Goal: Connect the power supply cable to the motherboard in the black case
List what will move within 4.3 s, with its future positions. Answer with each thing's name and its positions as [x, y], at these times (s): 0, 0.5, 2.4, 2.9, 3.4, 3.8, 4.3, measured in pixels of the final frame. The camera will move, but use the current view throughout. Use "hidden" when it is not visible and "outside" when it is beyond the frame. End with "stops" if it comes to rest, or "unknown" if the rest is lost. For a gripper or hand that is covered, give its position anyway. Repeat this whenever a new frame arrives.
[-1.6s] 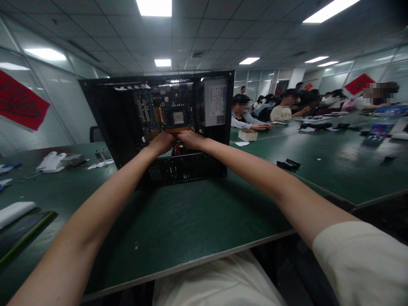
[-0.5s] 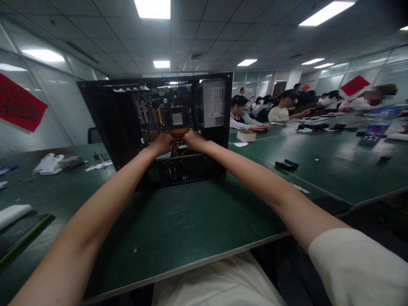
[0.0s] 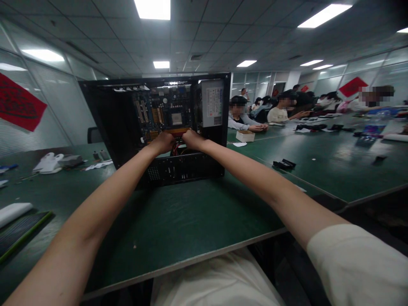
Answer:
black computer case: [162, 130] [162, 130] hidden [139, 138] [142, 137] [141, 140] [165, 131]
multicolored power supply cable: [175, 146] [176, 147] hidden hidden hidden [157, 158] [157, 158]

